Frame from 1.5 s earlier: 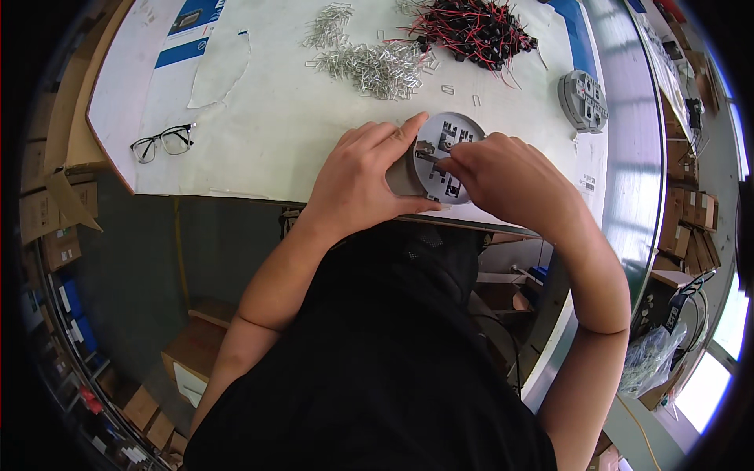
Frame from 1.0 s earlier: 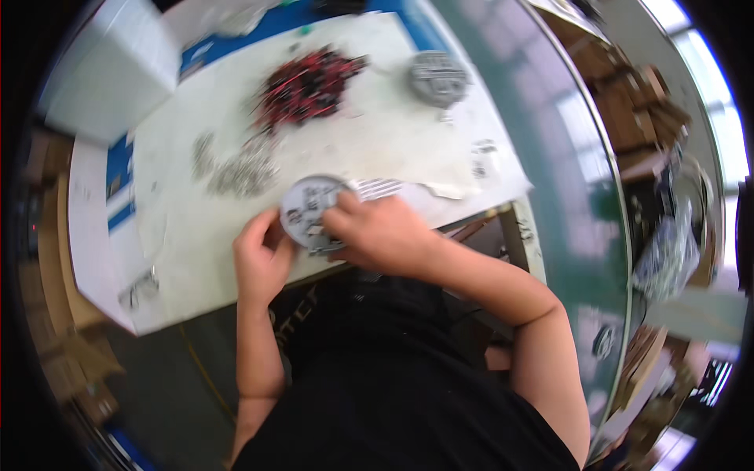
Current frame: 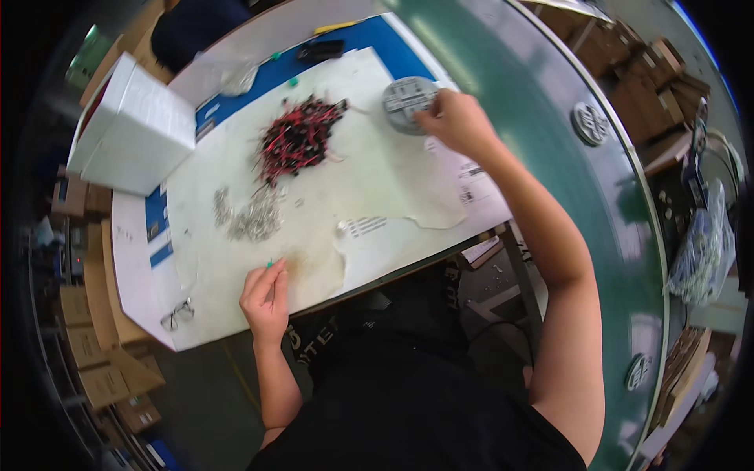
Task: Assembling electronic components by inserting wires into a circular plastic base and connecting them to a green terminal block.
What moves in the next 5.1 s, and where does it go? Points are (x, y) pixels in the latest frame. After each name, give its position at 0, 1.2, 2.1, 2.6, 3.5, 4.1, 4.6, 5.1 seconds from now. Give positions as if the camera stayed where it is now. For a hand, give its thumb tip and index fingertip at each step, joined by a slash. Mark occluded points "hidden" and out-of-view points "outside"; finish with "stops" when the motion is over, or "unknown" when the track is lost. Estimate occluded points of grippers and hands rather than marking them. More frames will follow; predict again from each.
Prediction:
round gray plastic base: (411, 102) (302, 258) (301, 262) (299, 265) (297, 265) (311, 263) stops
thin metal tweezers: hidden (332, 147) (341, 146) (319, 182) (347, 189) (332, 202) (323, 203) (324, 194)
small green block: (270, 265) (292, 221) (291, 231) (289, 231) (282, 232) (278, 230) (293, 233) (308, 235)
left hand: (281, 273)/(279, 261) (346, 278)/(295, 211) (343, 287)/(297, 222) (341, 283)/(295, 222) (333, 275)/(292, 224) (312, 251)/(292, 231) (304, 246)/(295, 235) (318, 242)/(309, 225)
right hand: (424, 113)/(442, 114) (333, 174)/(333, 167) (349, 169)/(350, 156) (326, 221)/(336, 209) (327, 211)/(343, 210) (321, 235)/(337, 227) (319, 230)/(338, 229) (313, 213)/(334, 223)

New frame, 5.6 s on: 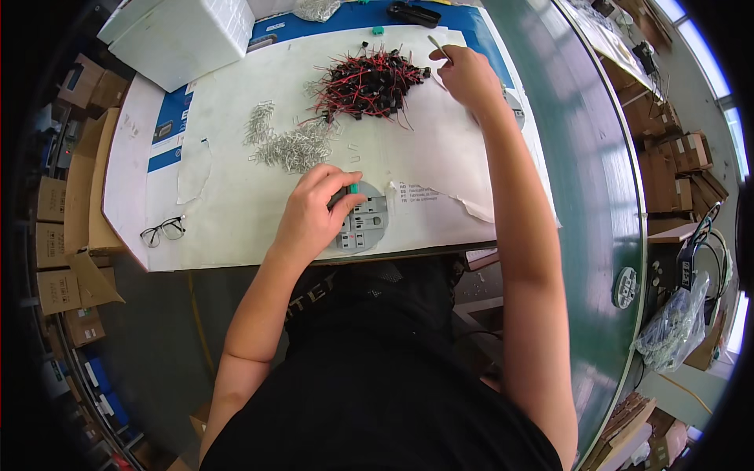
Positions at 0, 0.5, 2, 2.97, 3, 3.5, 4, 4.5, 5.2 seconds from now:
round gray plastic base: (355, 218) (349, 214) (358, 209) (363, 209) (364, 209) (367, 206) stops
thin metal tweezers: (441, 49) (473, 93) (415, 201) (438, 199) (438, 198) (457, 207) (370, 210) stops
black component with red wires: (443, 80) (438, 104) (384, 210) (384, 216) (386, 215) hidden hidden hidden hidden
left hand: (360, 198)/(357, 177) (365, 186)/(346, 150) (366, 218)/(360, 212) (371, 216)/(361, 207) (372, 217)/(362, 206) (385, 245)/(363, 161) (372, 247)/(338, 169) stops
right hand: (440, 70)/(436, 61) (433, 118)/(443, 109) (395, 216)/(385, 202) (401, 186)/(398, 206) (408, 179)/(400, 204) (485, 147)/(453, 196) (380, 210)/(402, 217) (377, 214)/(399, 218) (378, 214)/(395, 217)

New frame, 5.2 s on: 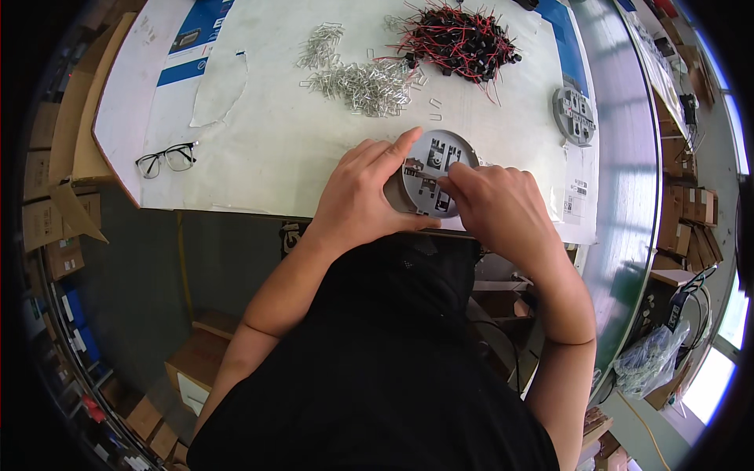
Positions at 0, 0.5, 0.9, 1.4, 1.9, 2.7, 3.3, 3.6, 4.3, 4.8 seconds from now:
round gray plastic base: (441, 173) (452, 170) (455, 172) (450, 175) (448, 177) (442, 176) (598, 173) (638, 206) (662, 280) (662, 280)
round gray plastic base: (574, 115) (574, 115) (574, 115) (574, 115) (574, 115) (574, 115) (574, 115) (574, 115) (430, 173) (422, 173)
thin metal tweezers: (431, 178) (424, 178) (419, 177) (414, 172) (422, 175) (423, 173) hidden hidden (461, 179) (439, 94)
small green block: hidden hidden hidden hidden hidden hidden hidden (343, 153) (374, 132) (393, 124)
left hand: (434, 222)/(421, 125) (425, 218)/(418, 125) (428, 218)/(415, 127) (428, 218)/(416, 125) (432, 222)/(417, 126) (420, 214)/(413, 126) (401, 176)/(411, 155) (340, 153)/(349, 136) (395, 205)/(389, 129) (415, 214)/(409, 121)
right hand: (447, 184)/(462, 191) (441, 185)/(458, 189) (442, 190)/(451, 190) (442, 186)/(452, 187) (462, 190)/(464, 190) (451, 191)/(459, 188) (492, 176)/(494, 148) (649, 209)/(656, 208) (472, 186)/(471, 173) (442, 121)/(446, 112)

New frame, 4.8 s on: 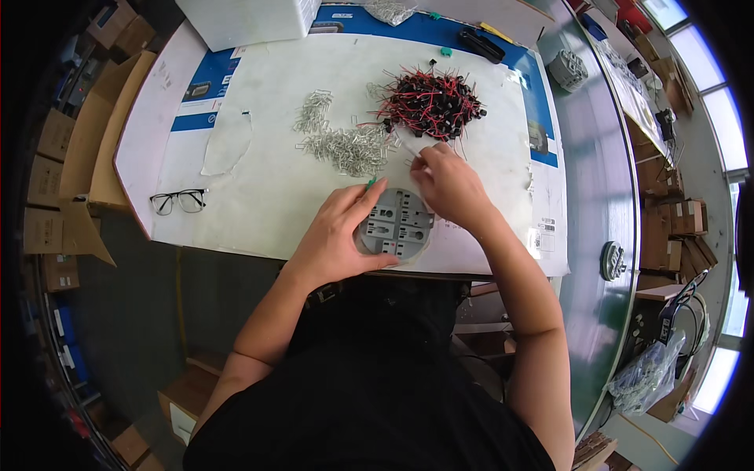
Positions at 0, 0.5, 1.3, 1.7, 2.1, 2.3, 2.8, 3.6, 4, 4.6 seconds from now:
thin metal tweezers: (412, 153) (420, 158) (454, 166) (460, 167) (468, 151) (486, 185) (485, 203) (469, 225) (476, 234) (433, 217)
small green block: (371, 183) (379, 183) (384, 195) (410, 200) (413, 203) (413, 201) (414, 203) (415, 202) (417, 201) (419, 195)
black component with red wires: hidden hidden hidden hidden (459, 154) (442, 189) (453, 208) (426, 238) (432, 241) (421, 233)
left hand: (392, 259)/(384, 180) (401, 256)/(393, 181) (399, 209)/(389, 184) (418, 210)/(413, 196) (417, 219)/(417, 188) (418, 219)/(414, 179) (409, 224)/(405, 187) (413, 241)/(412, 232) (418, 245)/(413, 244) (410, 232)/(401, 225)
right hand: (415, 177)/(419, 169) (411, 192)/(426, 179) (431, 167)/(434, 188) (441, 164)/(440, 181) (453, 177)/(467, 176) (460, 202)/(473, 201) (445, 213)/(447, 200) (425, 249)/(431, 235) (428, 248)/(435, 232) (427, 237)/(434, 229)

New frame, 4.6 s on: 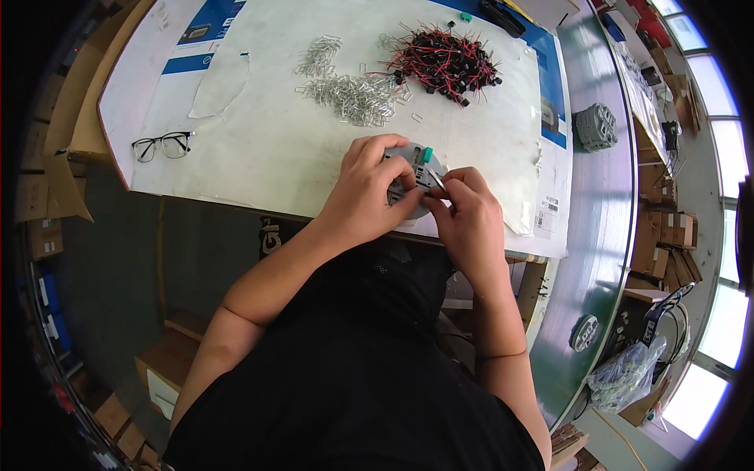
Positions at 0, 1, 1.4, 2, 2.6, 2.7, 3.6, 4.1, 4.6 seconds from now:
thin metal tweezers: (438, 180) (479, 189) (495, 207) (489, 181) (421, 202) (407, 199) (396, 194) stops
small green block: (426, 154) (426, 154) (426, 147) (419, 203) (429, 191) hidden hidden hidden hidden
left hand: (412, 192)/(404, 184) (418, 198)/(416, 162) (416, 217)/(443, 144) (409, 226)/(409, 143) (395, 234)/(399, 140) stops
right hand: (430, 201)/(438, 193) (476, 174)/(445, 194) (523, 188)/(485, 221) (495, 174)/(470, 189) (428, 203)/(441, 214) (420, 206)/(437, 216) (412, 202)/(428, 211) (414, 207)/(425, 208) (416, 211)/(425, 208)

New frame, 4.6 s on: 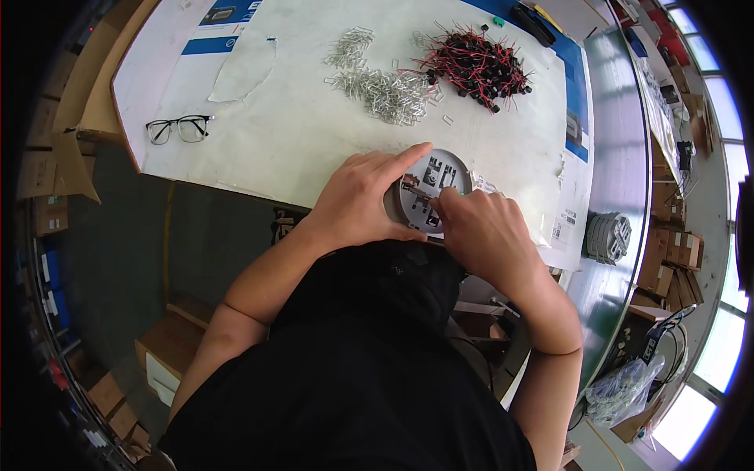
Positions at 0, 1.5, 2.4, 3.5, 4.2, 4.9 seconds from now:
round gray plastic base: (435, 191) (634, 268) stops
stack of round gray bases: (607, 237) (643, 277) (571, 152) stops
round gray plastic base: hidden (615, 251) (567, 139) (410, 186) (432, 193) (433, 194)
thin metal tweezers: (425, 197) (590, 286) (608, 146) (455, 91) (513, 162) (476, 154)
small green block: hidden (618, 258) (397, 224) hidden hidden hidden
left hand: (417, 235)/(429, 145) (626, 249)/(618, 251) (397, 216)/(403, 206) (412, 236)/(404, 132) (425, 232)/(437, 145) (431, 235)/(438, 146)
right hand: (443, 215)/(451, 212) (620, 250)/(611, 239) (587, 142)/(593, 143) (449, 124)/(455, 113) (476, 171)/(476, 174) (454, 166)/(465, 172)

